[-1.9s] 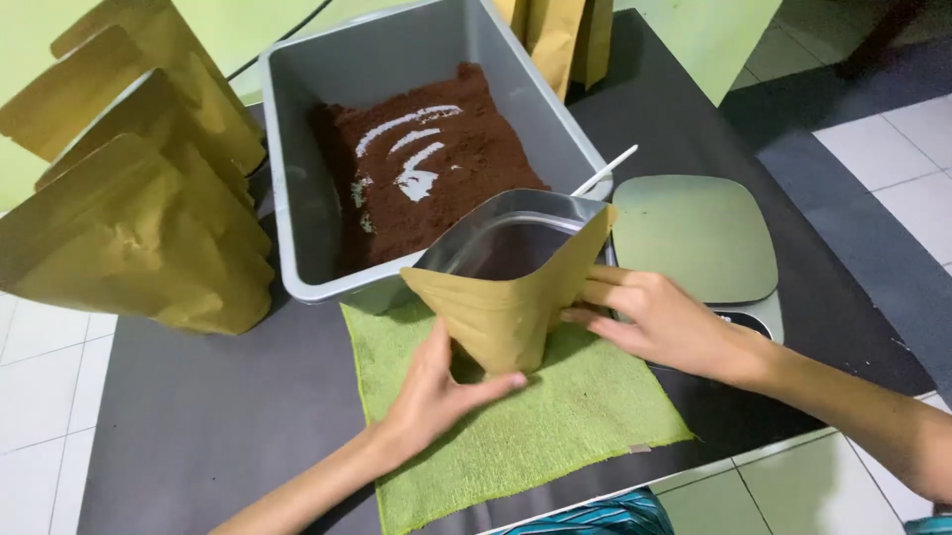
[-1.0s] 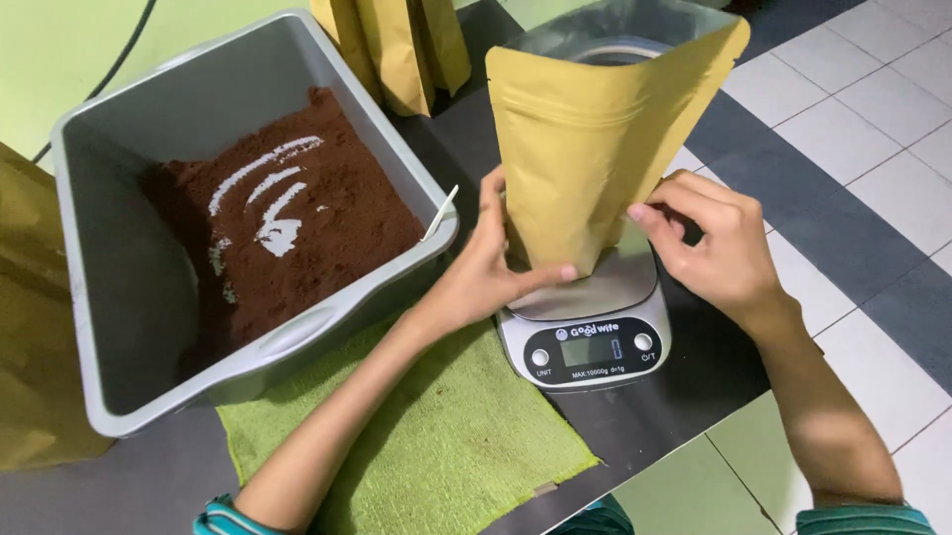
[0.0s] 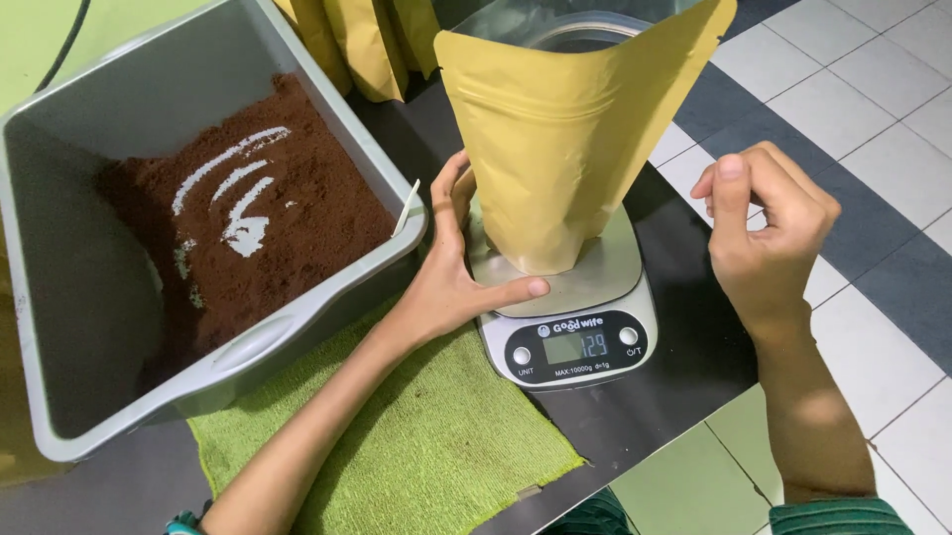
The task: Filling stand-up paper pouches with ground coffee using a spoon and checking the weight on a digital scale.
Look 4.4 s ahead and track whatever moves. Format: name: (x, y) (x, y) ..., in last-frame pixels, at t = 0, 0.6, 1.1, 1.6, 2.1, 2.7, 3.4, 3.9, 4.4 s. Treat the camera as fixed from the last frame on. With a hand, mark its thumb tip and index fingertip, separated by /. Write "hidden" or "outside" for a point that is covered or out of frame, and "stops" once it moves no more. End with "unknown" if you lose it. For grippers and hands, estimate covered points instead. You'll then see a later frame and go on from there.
yellow-brown stand-up paper pouch: (562, 131) (570, 137) (631, 104) outside outside outside outside (35, 163) (19, 160)
white plastic spoon: (406, 210) (406, 210) (406, 210) (385, 207) (369, 205) (307, 219) (281, 148) outside outside
left hand: (542, 285)/(466, 152) (590, 280)/(466, 173) (685, 381)/(432, 33) outside outside (28, 188)/outside (103, 202)/outside (123, 220)/(15, 146) (111, 210)/outside
right hand: (736, 153)/(707, 206) (631, 200)/(632, 197) (746, 235)/(721, 255) (326, 246)/(344, 221) (398, 170)/(384, 172) (330, 192)/(330, 205) (297, 149)/(311, 150) outside outside

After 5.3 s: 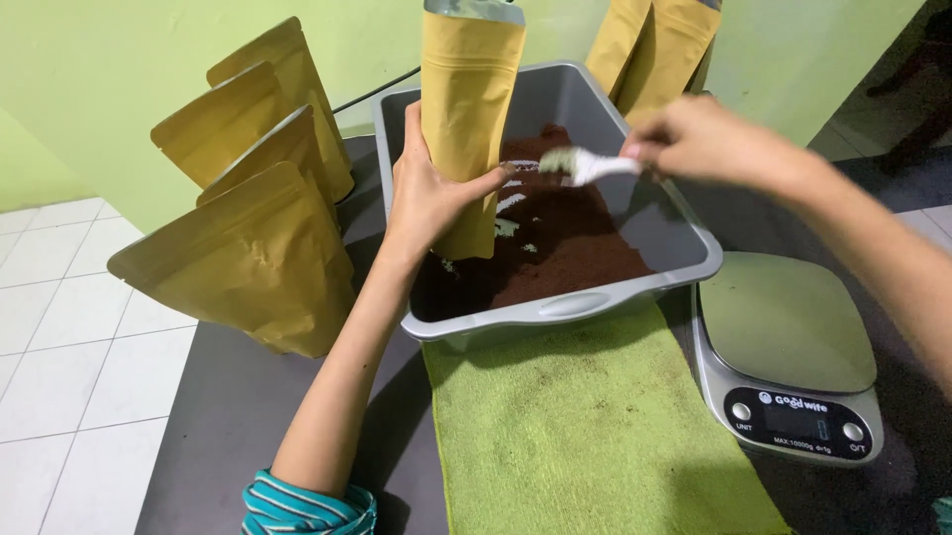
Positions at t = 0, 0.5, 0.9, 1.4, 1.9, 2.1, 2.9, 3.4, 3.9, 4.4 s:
yellow-brown stand-up paper pouch: (466, 122) (488, 132) (475, 121) (608, 193) (624, 343) (622, 321) (934, 264) (872, 246) stops
white plastic spoon: (595, 165) (541, 16) (615, 191) (706, 263) stops
left hand: (509, 169)/(444, 108) (523, 185)/(464, 114) (525, 172)/(453, 104) (727, 290)/(557, 153) (639, 452)/(574, 341) (644, 439)/(585, 340) (848, 374)/(810, 288) (805, 351)/(769, 230) (796, 344)/(764, 231) (795, 345)/(764, 234)
right hand: (635, 158)/(627, 173) (688, 26)/(685, 38) (672, 172)/(658, 180) (665, 329)/(652, 305) (665, 411)/(655, 387) (684, 389)/(671, 376) (907, 358)/(894, 351) (914, 318)/(915, 322) (950, 310)/(928, 319) (934, 316)/(915, 324)

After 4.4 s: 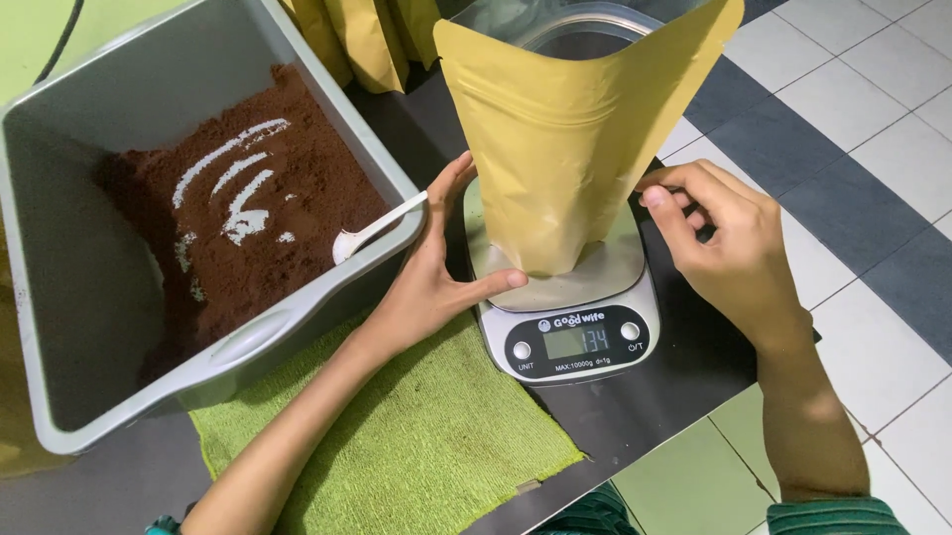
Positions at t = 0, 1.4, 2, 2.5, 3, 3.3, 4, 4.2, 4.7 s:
yellow-brown stand-up paper pouch: (565, 137) (354, 347) (353, 380) (344, 405) (281, 450) (287, 449) (252, 499) (251, 508) (274, 490)
left hand: (520, 278)/(463, 155) (308, 497)/(269, 389) (279, 474)/(269, 407) (317, 450)/(321, 378) (208, 481)/(212, 477) (179, 468)/(203, 449) (204, 471)/(212, 466) (200, 505)/(212, 474) (212, 496)/(215, 469)
right hand: (657, 190)/(646, 203) (430, 368)/(422, 358) (384, 436)/(372, 337) (361, 400)/(342, 386) (326, 396)/(321, 380) (364, 359)/(321, 381) (220, 477)/(233, 456) (228, 486)/(247, 443) (324, 445)/(315, 418)

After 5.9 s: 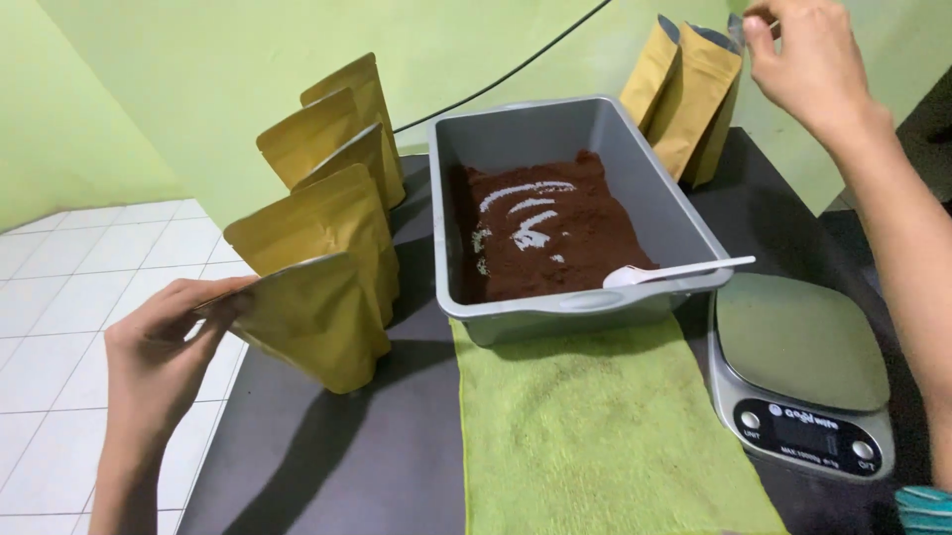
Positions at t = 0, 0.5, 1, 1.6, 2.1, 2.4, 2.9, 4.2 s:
white plastic spoon: (674, 270) (674, 270) (674, 270) (629, 276) (591, 166) (544, 175) (541, 273) (598, 290)
yellow-brown stand-up paper pouch: (693, 101) (700, 103) (747, 113) (488, 76) (473, 73) (466, 73) (481, 89) (480, 106)
left hand: (241, 308)/(248, 284) (478, 312)/(464, 248) (789, 208)/(681, 27) (546, 107)/(420, 35) (524, 100)/(392, 43) (512, 98)/(383, 52) (528, 113)/(405, 55) (531, 115)/(410, 62)
right hand: (748, 25)/(743, 20) (728, 58)/(744, 48) (798, 58)/(819, 72) (659, 276)/(664, 277) (609, 163)/(611, 165) (534, 183)/(552, 174) (585, 248)/(548, 266) (603, 276)/(615, 296)

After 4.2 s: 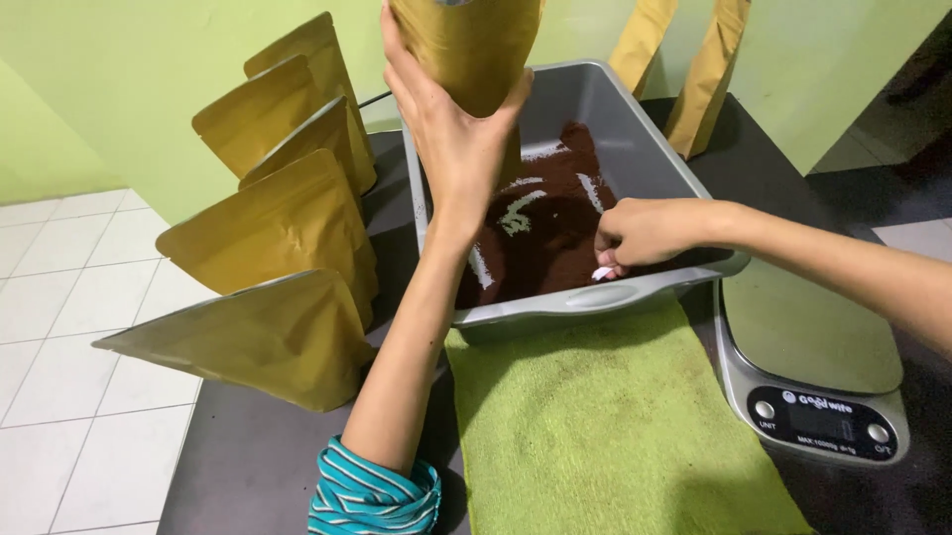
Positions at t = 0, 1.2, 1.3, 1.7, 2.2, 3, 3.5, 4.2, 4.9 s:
white plastic spoon: (604, 272) (511, 153) (522, 148) (536, 174) (552, 203) (548, 269) (590, 212) (491, 268) (557, 156)
yellow-brown stand-up paper pouch: (469, 62) (437, 38) (436, 38) (441, 56) (447, 64) (452, 67) (459, 61) (437, 64) (440, 67)
left hand: (531, 73)/(382, 6) (509, 39)/(335, 9) (508, 42)/(336, 11) (509, 46)/(338, 12) (515, 50)/(347, 11) (520, 54)/(357, 13) (525, 63)/(365, 11) (503, 48)/(337, 16) (509, 58)/(350, 17)
right hand: (608, 256)/(621, 277) (509, 188)/(492, 188) (521, 187)/(505, 187) (547, 204)/(533, 202) (580, 202)/(571, 206) (580, 262)/(568, 267) (614, 198)/(617, 211) (520, 232)/(509, 233) (581, 151)/(581, 151)

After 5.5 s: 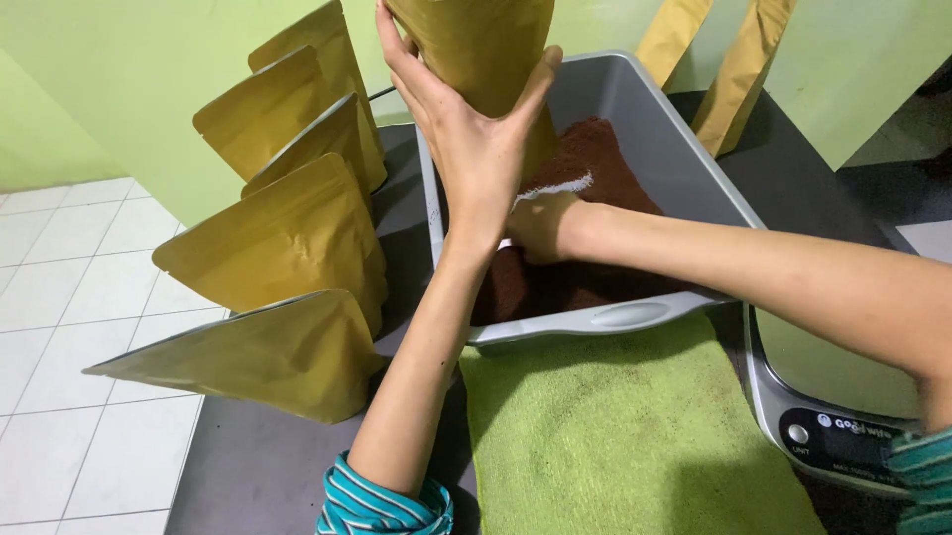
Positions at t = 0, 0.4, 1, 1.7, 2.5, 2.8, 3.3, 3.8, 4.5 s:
white plastic spoon: (506, 242) (619, 221) (586, 285) (620, 172) (596, 297) (560, 305) (613, 259) (709, 178) (594, 70)
yellow-brown stand-up paper pouch: (480, 62) (490, 61) (495, 67) (513, 60) (532, 107) (536, 129) (539, 135) (540, 141) (559, 147)
left hand: (558, 53)/(376, 2) (566, 57)/outside (568, 66)/(400, 2) (576, 98)/(426, 7) (584, 138)/(456, 41) (578, 162)/(480, 73) (579, 169)/(490, 83) (581, 169)/(503, 81) (595, 186)/(524, 77)
right hand: (531, 239)/(523, 235) (637, 219)/(637, 228) (605, 278)/(598, 279) (654, 145)/(653, 160) (593, 286)/(598, 293) (556, 292)/(558, 304) (617, 245)/(620, 260) (734, 163)/(728, 178) (625, 67)/(636, 63)

